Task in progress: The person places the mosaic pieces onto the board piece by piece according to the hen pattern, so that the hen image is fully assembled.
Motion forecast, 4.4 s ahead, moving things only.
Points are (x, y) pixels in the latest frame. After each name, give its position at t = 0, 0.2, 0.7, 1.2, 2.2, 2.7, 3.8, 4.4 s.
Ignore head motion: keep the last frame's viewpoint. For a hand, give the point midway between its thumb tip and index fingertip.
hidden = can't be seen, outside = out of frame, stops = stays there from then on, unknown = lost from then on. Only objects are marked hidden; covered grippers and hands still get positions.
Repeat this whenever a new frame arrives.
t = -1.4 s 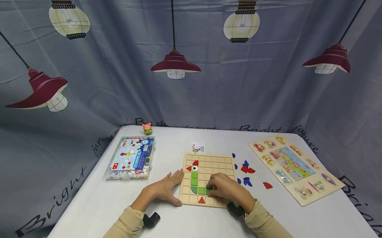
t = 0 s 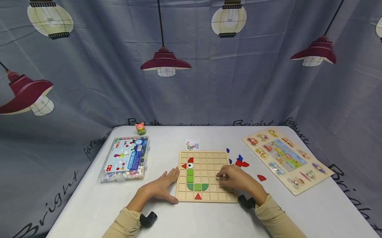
red quarter-circle tile: (261, 178) (261, 178) (261, 178) (261, 174) (259, 168) (255, 168) (252, 166) (237, 165)
right hand: (222, 182) (239, 182) (266, 189) (256, 176) (263, 173) (262, 170) (255, 169) (240, 167)

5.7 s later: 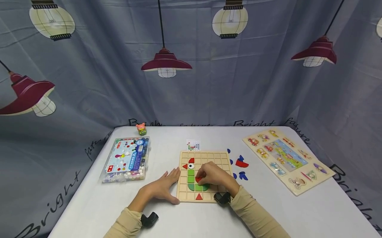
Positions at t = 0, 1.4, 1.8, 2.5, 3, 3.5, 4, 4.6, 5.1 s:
red square tile: (239, 163) (239, 163) (239, 163) (239, 163) (239, 163) (238, 163) (236, 163) (220, 167) (210, 174)
right hand: (200, 182) (213, 171) (228, 163) (243, 165) (243, 166) (242, 166) (238, 165) (224, 170) (213, 177)

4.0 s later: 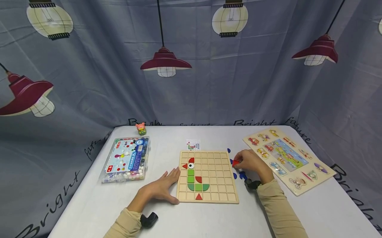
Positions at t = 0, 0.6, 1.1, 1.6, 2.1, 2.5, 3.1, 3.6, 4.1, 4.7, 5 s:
red square tile: (236, 163) (220, 167) (210, 174) (205, 179) stops
right hand: (239, 165) (224, 170) (213, 177) (208, 181) (208, 182) (209, 181) (221, 170) (245, 165) (250, 168) (248, 167) (246, 166)

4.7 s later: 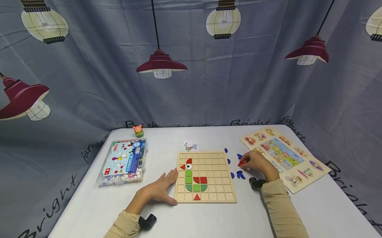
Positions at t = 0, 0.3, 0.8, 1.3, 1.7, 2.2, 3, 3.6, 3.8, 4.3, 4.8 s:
red quarter-circle tile: (242, 163) (240, 163) (234, 163) (225, 167) (216, 174) (211, 180) stops
right hand: (245, 166) (243, 165) (237, 166) (228, 169) (219, 176) (214, 182) (213, 181) (221, 166) (225, 158) (228, 153) (232, 154)

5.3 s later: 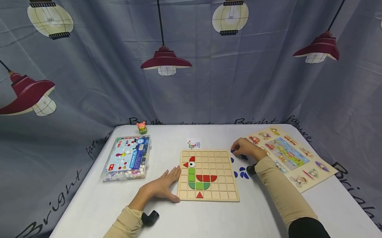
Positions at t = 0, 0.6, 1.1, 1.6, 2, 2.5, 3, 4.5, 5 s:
blue semicircle tile: (233, 151) (232, 152) (223, 159) (214, 171) stops
right hand: (236, 153) (236, 154) (226, 161) (218, 173) (217, 175) (217, 175) (218, 173) (240, 176) (241, 176)

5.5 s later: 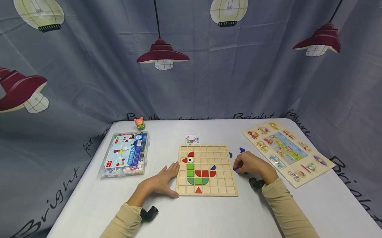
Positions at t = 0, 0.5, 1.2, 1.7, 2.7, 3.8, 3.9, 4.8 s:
blue semicircle tile: (236, 169) (230, 164) (218, 161) stops
right hand: (240, 171) (234, 166) (222, 164) (222, 164) (232, 163) (242, 164) (242, 163) (242, 160)

